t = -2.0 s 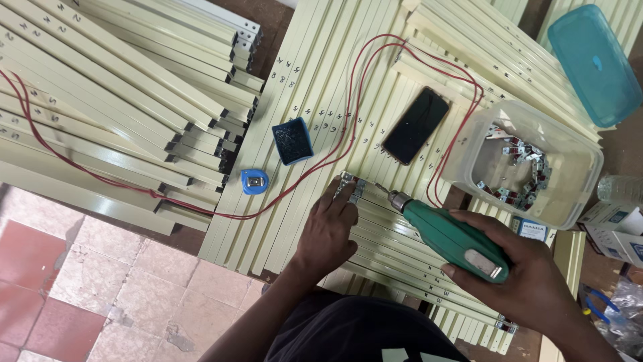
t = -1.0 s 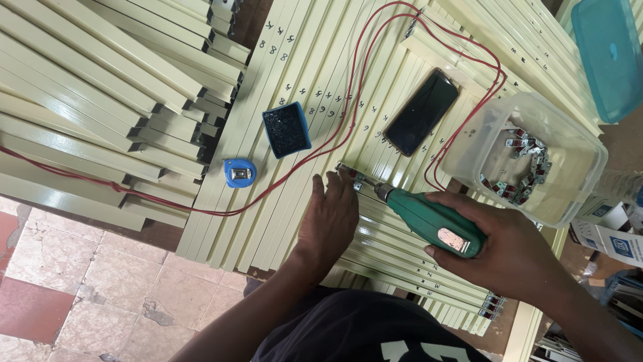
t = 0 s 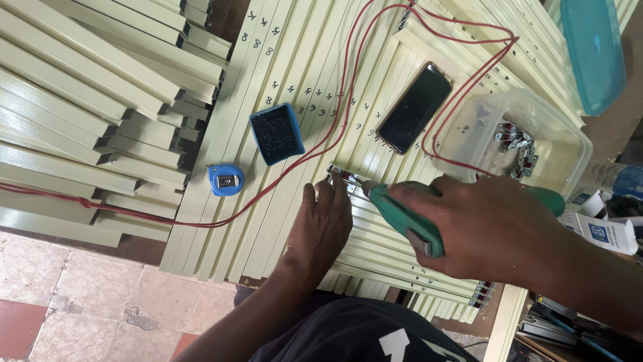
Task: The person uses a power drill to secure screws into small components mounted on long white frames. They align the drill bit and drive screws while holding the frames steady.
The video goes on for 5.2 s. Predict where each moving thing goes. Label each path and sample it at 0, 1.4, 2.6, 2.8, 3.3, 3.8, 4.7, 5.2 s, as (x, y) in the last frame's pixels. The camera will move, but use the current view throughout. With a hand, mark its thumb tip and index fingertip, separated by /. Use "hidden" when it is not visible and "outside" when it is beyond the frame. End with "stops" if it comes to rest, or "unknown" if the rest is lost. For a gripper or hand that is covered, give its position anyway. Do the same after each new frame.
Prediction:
green power drill: (404, 216) (403, 204) (562, 223) (541, 219) (531, 222) (496, 235) (461, 249) (467, 249)
small dark screw: hidden hidden hidden hidden hidden hidden (362, 182) (376, 192)
left hand: (333, 216)/(335, 183) (332, 212)/(330, 183) (266, 152)/(263, 154) (260, 151)/(262, 154) (263, 148)/(260, 155) (298, 167)/(313, 141) (331, 181)/(353, 167) (346, 246)/(345, 233)
right hand: (431, 252)/(403, 192) (421, 239)/(399, 185) (540, 252)/(585, 197) (521, 255)/(566, 200) (512, 261)/(551, 208) (485, 274)/(513, 214) (460, 285)/(475, 228) (471, 286)/(472, 222)

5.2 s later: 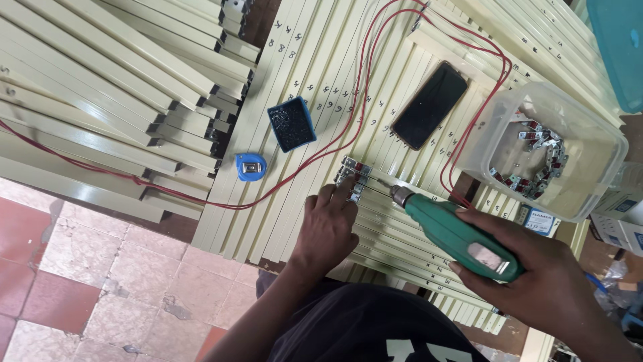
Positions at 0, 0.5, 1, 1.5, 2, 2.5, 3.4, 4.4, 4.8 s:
green power drill: (457, 236) (435, 233) (432, 231) (425, 229) (416, 226) (411, 213) (559, 217) (475, 239) (453, 239)
small dark screw: hidden hidden hidden hidden hidden hidden hidden (355, 154) (360, 167)
left hand: (348, 232)/(347, 220) (347, 212)/(346, 199) (348, 210)/(351, 190) (352, 210)/(350, 193) (351, 218)/(353, 195) (352, 217)/(350, 194) (291, 158)/(292, 150) (330, 167)/(347, 149) (333, 172)/(354, 155)
right hand: (460, 274)/(463, 210) (437, 269)/(436, 205) (435, 268)/(432, 204) (433, 263)/(422, 204) (444, 254)/(409, 205) (462, 234)/(423, 194) (533, 244)/(579, 182) (463, 273)/(490, 216) (448, 273)/(470, 219)

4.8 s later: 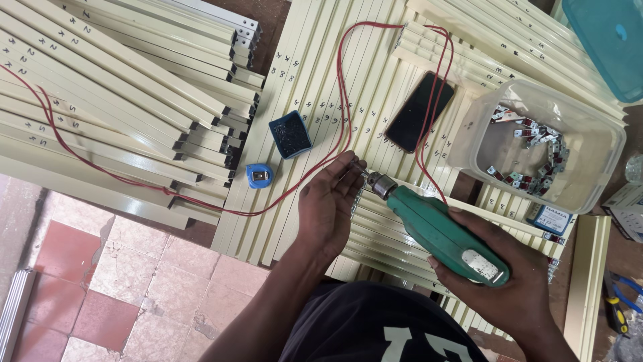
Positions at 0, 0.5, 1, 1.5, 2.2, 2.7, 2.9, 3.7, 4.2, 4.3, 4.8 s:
green power drill: (442, 233) (471, 233) (438, 241) (428, 233) (408, 233) (406, 224) (417, 224) (500, 231) (487, 234) stops
small dark screw: (357, 166) (373, 162) (367, 195) hidden hidden hidden hidden hidden hidden hidden hidden
left hand: (330, 171)/(351, 156) (346, 228)/(355, 223) (343, 229)/(349, 208) (345, 227)/(348, 215) (349, 227)/(348, 217) (347, 224)/(348, 204) (345, 224)/(349, 207) (297, 151)/(295, 152) (298, 150)/(296, 154) (300, 148)/(298, 151) (300, 143)/(299, 150)
right hand: (437, 267)/(457, 213) (462, 267)/(485, 210) (439, 275)/(439, 214) (436, 267)/(431, 210) (428, 262)/(399, 212) (445, 221)/(397, 197) (453, 254)/(414, 202) (487, 263)/(516, 203) (479, 267)/(500, 203) (479, 266)/(501, 201) (482, 264)/(507, 202)

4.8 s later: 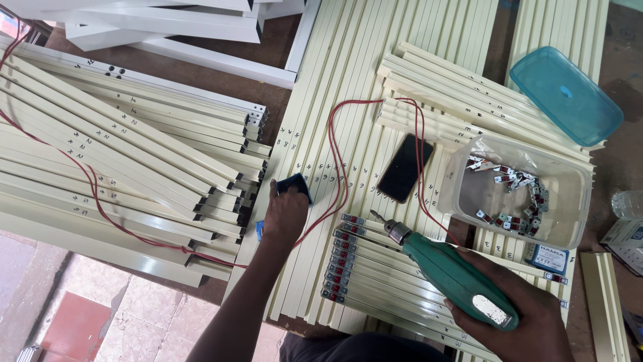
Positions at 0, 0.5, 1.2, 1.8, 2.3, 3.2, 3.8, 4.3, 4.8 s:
green power drill: (454, 277) (458, 278) (453, 282) (434, 284) (436, 286) (418, 296) (442, 291) (408, 290) (407, 289)
small dark screw: hidden hidden hidden (335, 229) (339, 231) (344, 235) (361, 232) hidden hidden
left hand: (299, 204)/(297, 209) (298, 204)/(298, 208) (282, 214)/(295, 195) (310, 253)/(328, 230) (318, 244)/(334, 227) (324, 250)/(342, 228) (327, 299)/(331, 287) (343, 284)/(347, 271) (345, 281)/(348, 263)
right hand: (451, 308)/(464, 250) (457, 310)/(469, 252) (449, 314)/(461, 257) (433, 317)/(440, 260) (433, 319)/(441, 264) (420, 336)/(419, 272) (446, 329)/(444, 269) (410, 321)/(405, 267) (408, 319)/(400, 265)

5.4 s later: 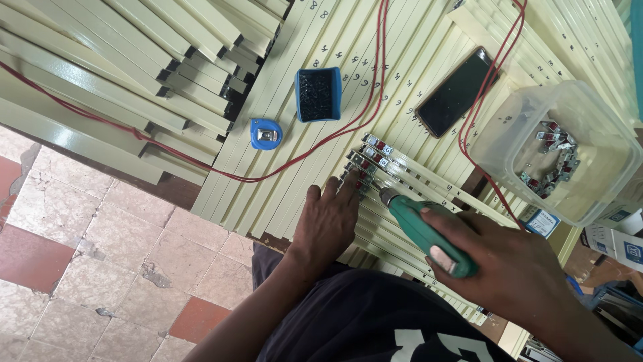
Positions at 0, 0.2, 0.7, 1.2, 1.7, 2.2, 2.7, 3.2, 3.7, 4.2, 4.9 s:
green power drill: (427, 233) (418, 230) (420, 228) (423, 225) (414, 213) (483, 239) (563, 249) (553, 244) (506, 248) (505, 256) (477, 249)
small dark screw: hidden hidden hidden hidden hidden hidden hidden hidden (382, 166) (394, 190) (390, 194)
left hand: (348, 208)/(350, 192) (349, 209)/(351, 190) (347, 209)/(349, 188) (349, 215)/(352, 194) (342, 212)/(345, 191) (337, 209)/(346, 192) (287, 115)/(280, 106) (280, 90)/(279, 91) (341, 178)/(368, 168) (357, 215)/(386, 186) (338, 241)/(343, 231)
right hand: (431, 260)/(423, 206) (427, 256)/(414, 206) (447, 261)/(409, 205) (450, 254)/(416, 206) (447, 248)/(417, 196) (476, 269)/(497, 212) (529, 268)/(592, 223) (519, 268)/(581, 222) (487, 281)/(526, 225) (488, 288)/(522, 234) (475, 283)/(488, 227)

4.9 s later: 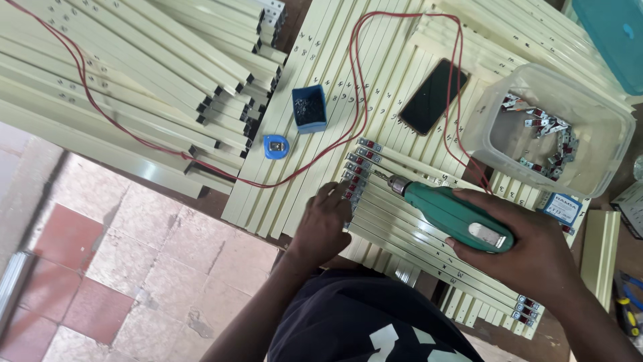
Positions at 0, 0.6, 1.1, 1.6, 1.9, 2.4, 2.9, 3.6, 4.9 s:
green power drill: (452, 215) (424, 214) (413, 200) (403, 197) (405, 201) (399, 202) (398, 204) (526, 213) (470, 188)
left hand: (340, 229)/(344, 218) (351, 212)/(352, 200) (354, 208)/(352, 200) (357, 208)/(353, 202) (357, 206)/(352, 201) (358, 211)/(355, 206) (357, 221)/(356, 210) (345, 212)/(354, 190) (320, 137)/(317, 143)
right hand: (454, 248)/(458, 193) (430, 245)/(427, 192) (419, 230)/(408, 175) (426, 220)/(405, 178) (435, 221)/(398, 185) (421, 228)/(394, 184) (430, 221)/(392, 189) (493, 233)/(549, 199) (447, 218)/(493, 169)

